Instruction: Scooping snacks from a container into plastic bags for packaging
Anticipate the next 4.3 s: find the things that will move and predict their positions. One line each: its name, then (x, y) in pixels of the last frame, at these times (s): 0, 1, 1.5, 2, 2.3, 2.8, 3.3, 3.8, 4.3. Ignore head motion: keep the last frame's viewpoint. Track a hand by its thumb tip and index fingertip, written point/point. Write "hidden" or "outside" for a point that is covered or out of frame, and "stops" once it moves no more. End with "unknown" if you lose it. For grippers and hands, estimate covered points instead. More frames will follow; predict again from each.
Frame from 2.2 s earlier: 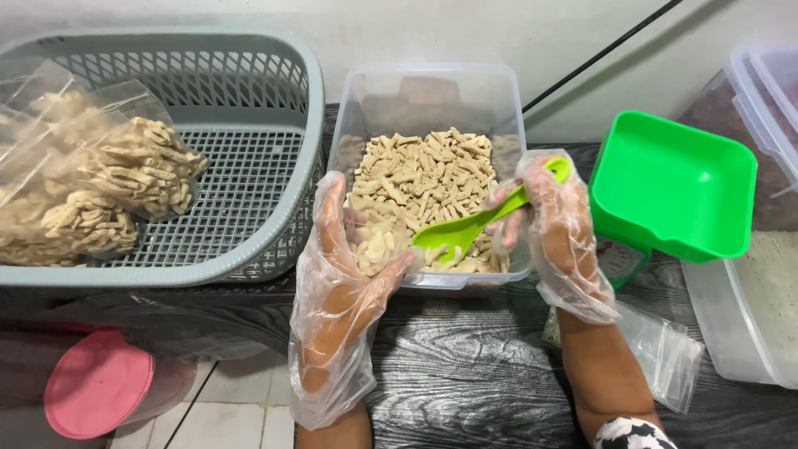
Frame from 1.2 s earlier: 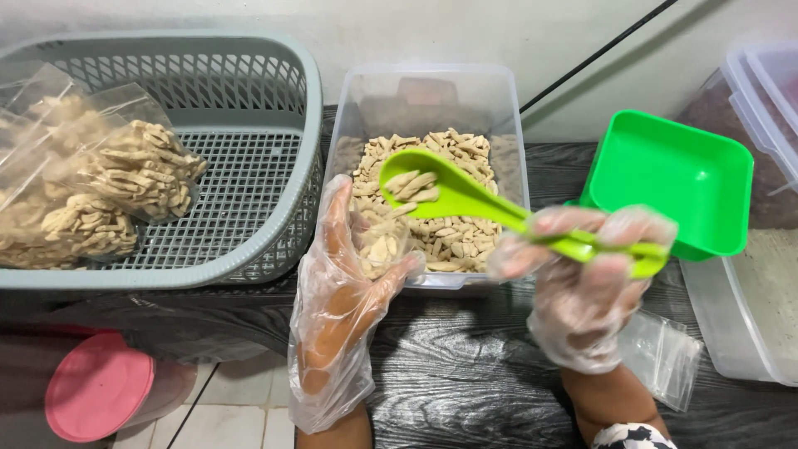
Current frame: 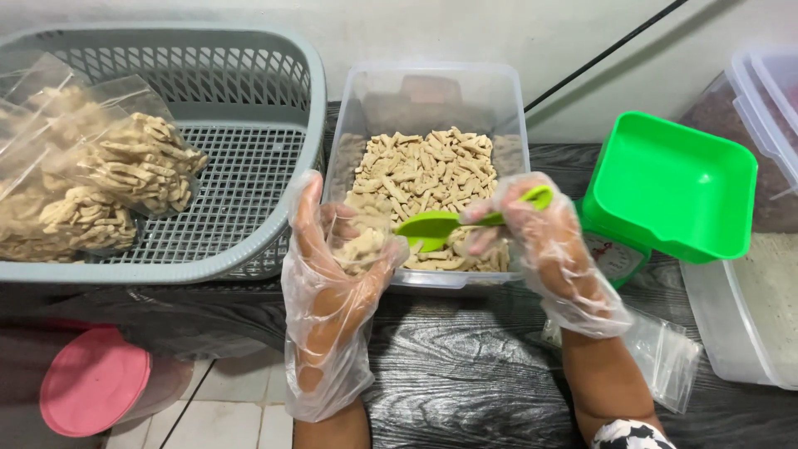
lime green plastic spoon: (461, 222) (497, 209) (524, 194) (483, 242) (510, 234) (472, 216) (495, 222) stops
clear zip bag of snacks: (362, 243) (371, 246) (384, 247) (383, 238) (368, 244) (343, 311) (446, 329) (492, 339) (508, 321)
left hand: (401, 247)/(310, 176) (399, 249)/(324, 179) (419, 256)/(349, 179) (418, 253)/(342, 174) (411, 251)/(317, 176) (345, 326)/(267, 192) (487, 339)/(413, 239) (529, 361)/(473, 273) (498, 384)/(430, 300)
right hand: (504, 204)/(507, 206) (577, 160)/(564, 162) (664, 207)/(639, 190) (575, 325)/(575, 320) (636, 339)/(602, 337) (465, 257)/(462, 245) (544, 325)/(523, 278) (547, 315)/(523, 307) (566, 306)/(567, 304)

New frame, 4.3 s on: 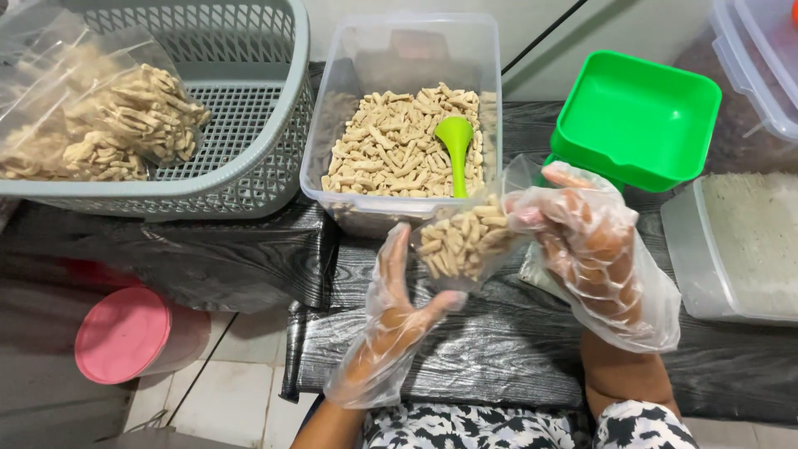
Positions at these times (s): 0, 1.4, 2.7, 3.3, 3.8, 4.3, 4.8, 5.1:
clear zip bag of snacks: (468, 237) (459, 239) (457, 266) (478, 266) (692, 75) (661, 83) stops
left hand: (459, 296)/(402, 226) (419, 265)/(415, 276) (471, 302)/(461, 242) (497, 307)/(498, 237) (675, 124)/(686, 63) (670, 110)/(669, 38) (647, 110)/(645, 32) (655, 107)/(660, 24)
right hand: (515, 216)/(517, 214) (535, 216)/(524, 208) (489, 274)/(469, 256) (502, 277)/(494, 248) (758, 56)/(768, 83) (719, 70)/(727, 65) (718, 76)/(733, 57) (714, 81)/(727, 51)

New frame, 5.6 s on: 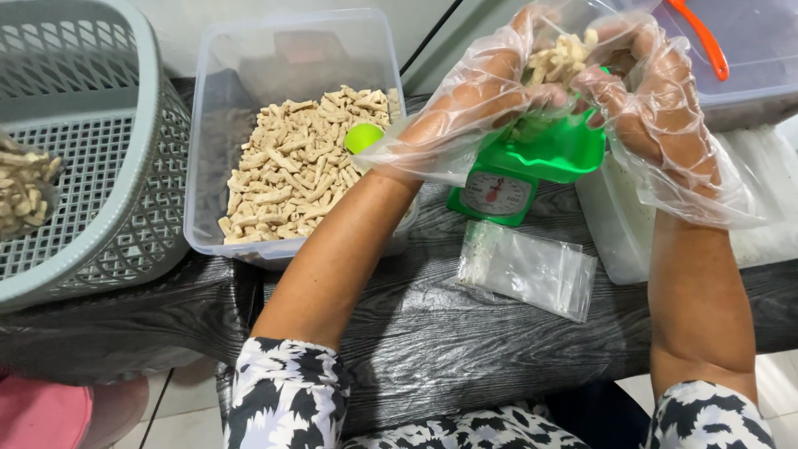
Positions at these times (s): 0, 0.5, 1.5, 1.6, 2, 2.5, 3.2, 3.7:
clear zip bag of snacks: (557, 69) (556, 71) (557, 62) (566, 58) (518, 197) (421, 299) (402, 313) (398, 308)
left hand: (567, 105)/(564, 27) (560, 105)/(547, 2) (545, 96)/(553, 26) (563, 95)/(570, 34) (542, 237)/(530, 135) (435, 342)/(445, 275) (426, 351)/(435, 297) (418, 339)/(427, 281)
right hand: (581, 77)/(595, 40) (604, 78)/(607, 41) (591, 80)/(600, 47) (602, 73)/(617, 42) (537, 219)/(538, 175) (490, 276)/(455, 264) (441, 303)/(411, 289) (437, 296)/(409, 282)

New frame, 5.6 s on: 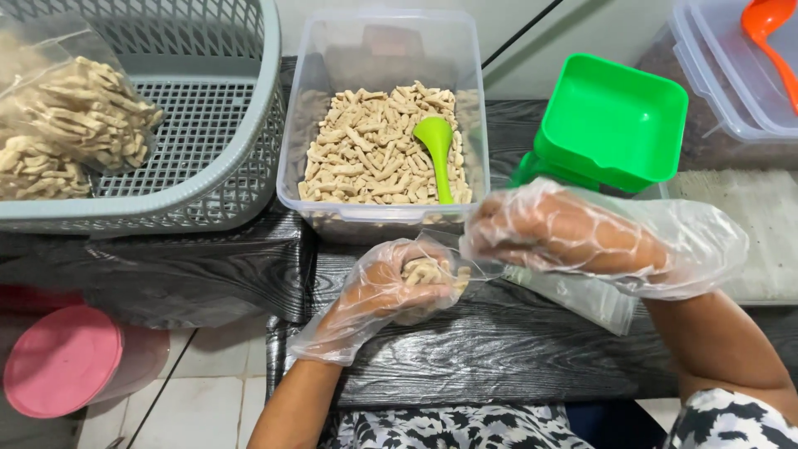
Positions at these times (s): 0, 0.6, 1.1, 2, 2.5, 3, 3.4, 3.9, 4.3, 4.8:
clear zip bag of snacks: (434, 274) (443, 280) (447, 266) (690, 72) (639, 88) (636, 90) (640, 85) (687, 85) (489, 249) (465, 277)
left hand: (452, 295)/(451, 270) (465, 311)/(468, 284) (463, 293)/(466, 252) (727, 39)/(681, 56) (663, 85)/(620, 46) (650, 95)/(617, 36) (653, 98)/(645, 33) (681, 140)/(665, 35) (493, 274)/(484, 213) (459, 287)/(454, 262)
right hand: (501, 218)/(485, 203) (501, 264)/(495, 277) (501, 162)/(483, 134) (761, 62)/(749, 68) (692, 86)/(688, 80) (682, 95)/(683, 75) (673, 89)/(674, 76) (766, 115)/(723, 87) (527, 247)/(510, 225) (484, 277)/(475, 265)

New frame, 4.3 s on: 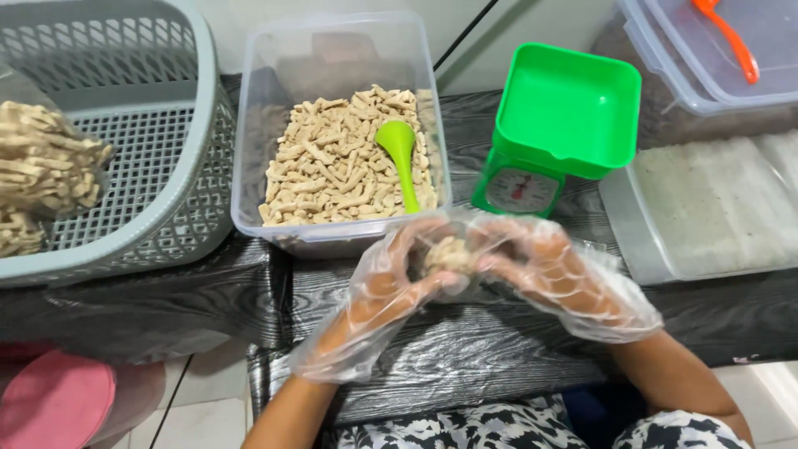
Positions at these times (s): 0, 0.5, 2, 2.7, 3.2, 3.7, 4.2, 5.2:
clear zip bag of snacks: (449, 256) (429, 286) (419, 297) outside outside outside outside outside
left hand: (460, 278)/(447, 216) (430, 293)/(423, 268) (415, 297)/(408, 280) (13, 185)/outside outside (59, 227)/(51, 204) (218, 212)/(204, 144) (510, 308)/(519, 238)
right hand: (494, 246)/(474, 225) (454, 281)/(444, 269) (453, 287)/(452, 288) outside/(10, 74) (4, 139)/outside outside (456, 198)/(420, 148) (591, 273)/(591, 232)

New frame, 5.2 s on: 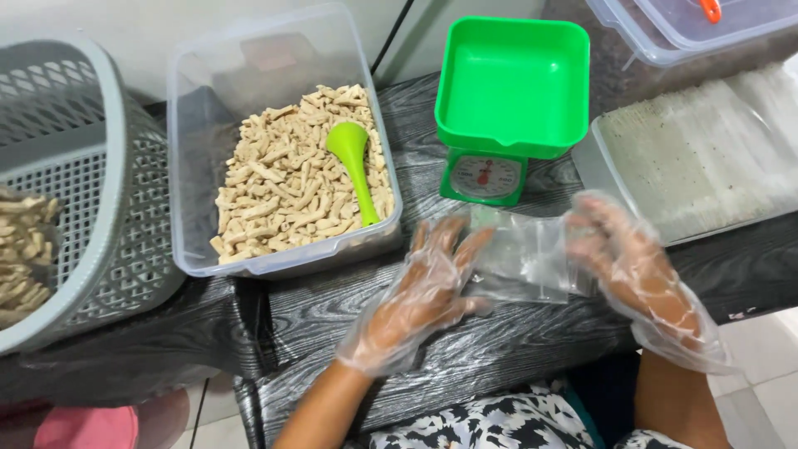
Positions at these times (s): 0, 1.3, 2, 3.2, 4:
lime green plastic spoon: (355, 167) (350, 165) (286, 124) (320, 163) (295, 240)
clear zip bag: (530, 249) (214, 312) (217, 291) (230, 257) (235, 268)
left hand: (488, 304)/(490, 228) (273, 288)/(186, 267) (276, 279)/(169, 251) (283, 271)/(194, 233) (273, 267)/(189, 230)
right hand: (572, 251)/(569, 206) (348, 146)/(357, 145) (272, 152)/(305, 157) (326, 172)/(323, 171) (325, 279)/(284, 258)

